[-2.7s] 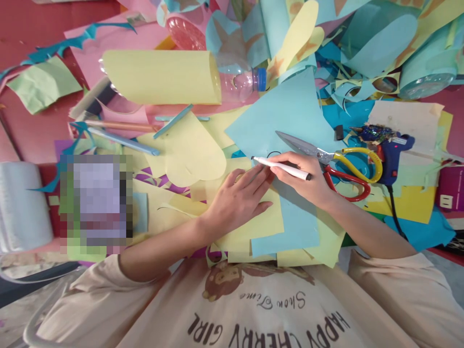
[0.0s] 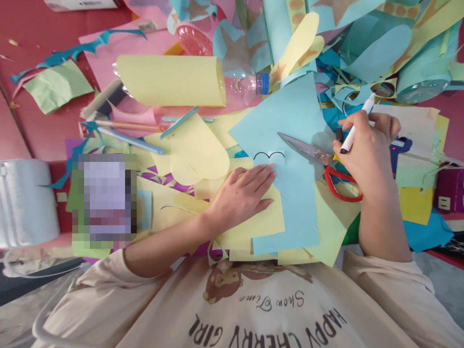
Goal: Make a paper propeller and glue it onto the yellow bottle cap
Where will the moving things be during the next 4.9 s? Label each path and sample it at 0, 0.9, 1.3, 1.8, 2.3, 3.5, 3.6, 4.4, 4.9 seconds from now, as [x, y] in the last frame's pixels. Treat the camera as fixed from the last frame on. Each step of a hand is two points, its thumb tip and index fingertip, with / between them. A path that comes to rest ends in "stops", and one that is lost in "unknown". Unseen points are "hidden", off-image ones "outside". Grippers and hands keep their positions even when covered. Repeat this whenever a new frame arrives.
white marker pen: [357, 124] [302, 166] [296, 172] [309, 164] [298, 172] [291, 171] [290, 164] [248, 129] [247, 133]
black marker cap: [339, 135] [272, 172] [270, 184] [254, 167] [258, 173] [255, 173] [251, 168] [219, 136] [224, 142]
small light blue paper strip: [278, 163] [277, 162] [277, 162] [277, 162] [277, 162] [277, 162] [277, 162] [277, 162] [277, 175]
left hand: [269, 195]/[275, 176] [261, 177]/[265, 168] [260, 182]/[267, 181] [254, 172]/[251, 165] [259, 178]/[258, 171] [258, 178]/[255, 169] [254, 174]/[251, 167] [236, 146]/[214, 119] [245, 158]/[240, 129]
right hand: [337, 144]/[338, 131] [280, 182]/[294, 176] [277, 193]/[287, 184] [313, 154]/[305, 163] [293, 172]/[287, 172] [311, 161]/[284, 169] [334, 141]/[285, 159] [285, 164]/[281, 148] [286, 164]/[284, 165]

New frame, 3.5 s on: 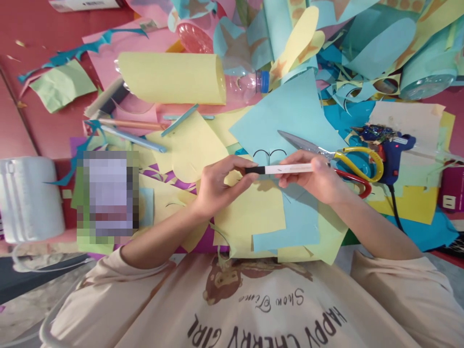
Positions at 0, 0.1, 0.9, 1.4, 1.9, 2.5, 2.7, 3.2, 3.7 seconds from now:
white marker pen: [291, 168] [290, 162] [248, 126] [247, 131] stops
black marker cap: [255, 170] [251, 165] [219, 133] [224, 140] [220, 142] stops
small light blue paper strip: [278, 159] [278, 159] [278, 159] [277, 173] [289, 160] [274, 181] [273, 181] [270, 182] [261, 172]
small light blue paper strip: [261, 159] [261, 159] [261, 159] [261, 159] [262, 163] [270, 179] [270, 179] [270, 179] [263, 171]
left hand: [258, 176]/[255, 167] [254, 171]/[251, 164] [236, 143]/[214, 116] [245, 156]/[240, 126] [278, 172]/[265, 184] [280, 181]/[291, 184] [278, 177]/[290, 186] [280, 195]/[292, 188] [271, 170]/[277, 184]
right hand: [311, 158]/[284, 166] [334, 137]/[285, 156] [285, 162]/[281, 145] [287, 162]/[284, 163] [300, 152]/[301, 155] [285, 159]/[286, 152] [283, 160]/[283, 153] [280, 160]/[280, 152] [349, 179]/[340, 151]

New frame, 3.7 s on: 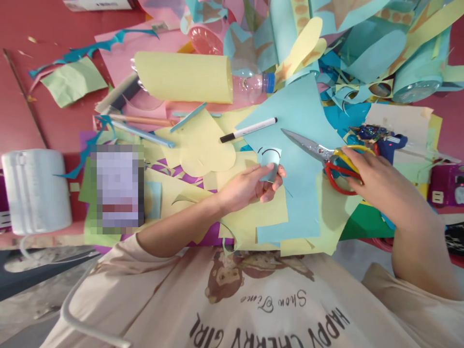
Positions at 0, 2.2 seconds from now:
red and yellow scissors: [328, 157] [299, 184]
left hand: [276, 165]/[281, 178] [273, 152]/[271, 174]
right hand: [347, 175]/[338, 149] [305, 194]/[299, 204]

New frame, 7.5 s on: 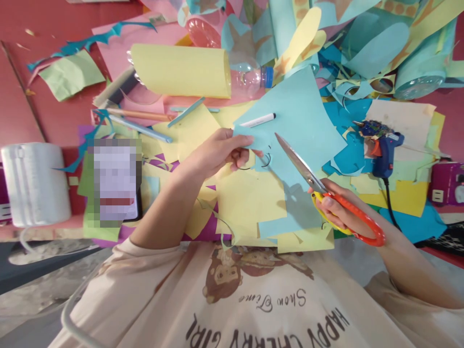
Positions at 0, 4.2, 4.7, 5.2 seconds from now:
small light blue paper strip: [250, 138] [267, 149] [266, 147] [264, 145]
small light blue paper strip: [250, 138] [267, 149] [266, 147] [264, 145]
left hand: [256, 140]/[243, 160] [268, 151]/[255, 167] [262, 148]/[255, 164] [260, 144]/[252, 161]
right hand: [316, 196]/[309, 194] [323, 196]/[300, 191] [324, 197]/[303, 191] unknown

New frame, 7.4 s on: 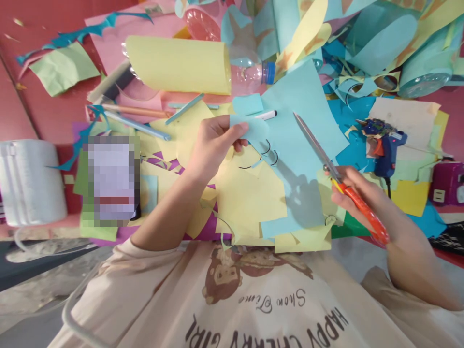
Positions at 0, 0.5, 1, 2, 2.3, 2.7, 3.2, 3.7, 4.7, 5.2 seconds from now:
red and yellow scissors: [325, 166] [330, 155] [333, 153] stops
small light blue paper strip: [254, 130] [250, 139] [278, 150] [281, 143] [280, 141] [270, 161] [277, 162] [268, 154] [273, 161] [273, 166]
small light blue paper strip: [254, 130] [250, 139] [272, 150] [241, 107] [247, 124] [258, 151] [264, 141] [247, 119] [259, 128] [272, 131]
left hand: [249, 122]/[245, 137] [257, 135]/[246, 138] [269, 154]/[261, 160] [233, 122]/[238, 116] [230, 121]/[242, 121] [263, 156]/[265, 151] [266, 155]/[284, 144] [263, 148]/[267, 126] [264, 157]/[276, 132] [269, 154]/[275, 139]

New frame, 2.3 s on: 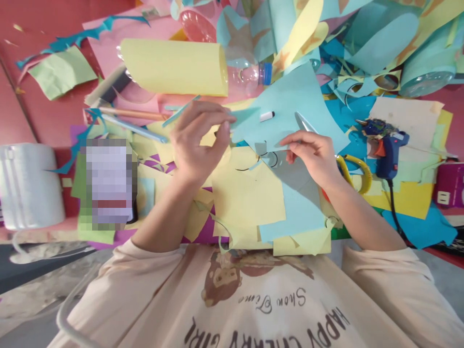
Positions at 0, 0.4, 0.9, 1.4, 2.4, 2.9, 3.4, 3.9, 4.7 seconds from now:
small light blue paper strip: [278, 143] [268, 163] [274, 164] [266, 156] [270, 163] [271, 168] stops
small light blue paper strip: [243, 126] [256, 153] [262, 143] [244, 121] [257, 130] [269, 132] [273, 132] [273, 131] [270, 127]
left hand: [226, 123]/[238, 123] [261, 158]/[262, 153] [263, 158]/[281, 146] [260, 150]/[264, 127] [262, 159]/[274, 134] [266, 157]/[273, 141] [262, 161]/[278, 141] [261, 159]/[277, 140] [267, 158]/[276, 139]
right hand: [287, 143]/[280, 147] [273, 154]/[272, 162] [269, 162]/[279, 166] [286, 143]/[278, 147] [283, 148]/[286, 141] [273, 158]/[279, 137] [270, 160]/[278, 145] [270, 159]/[279, 152] [269, 161]/[281, 170]

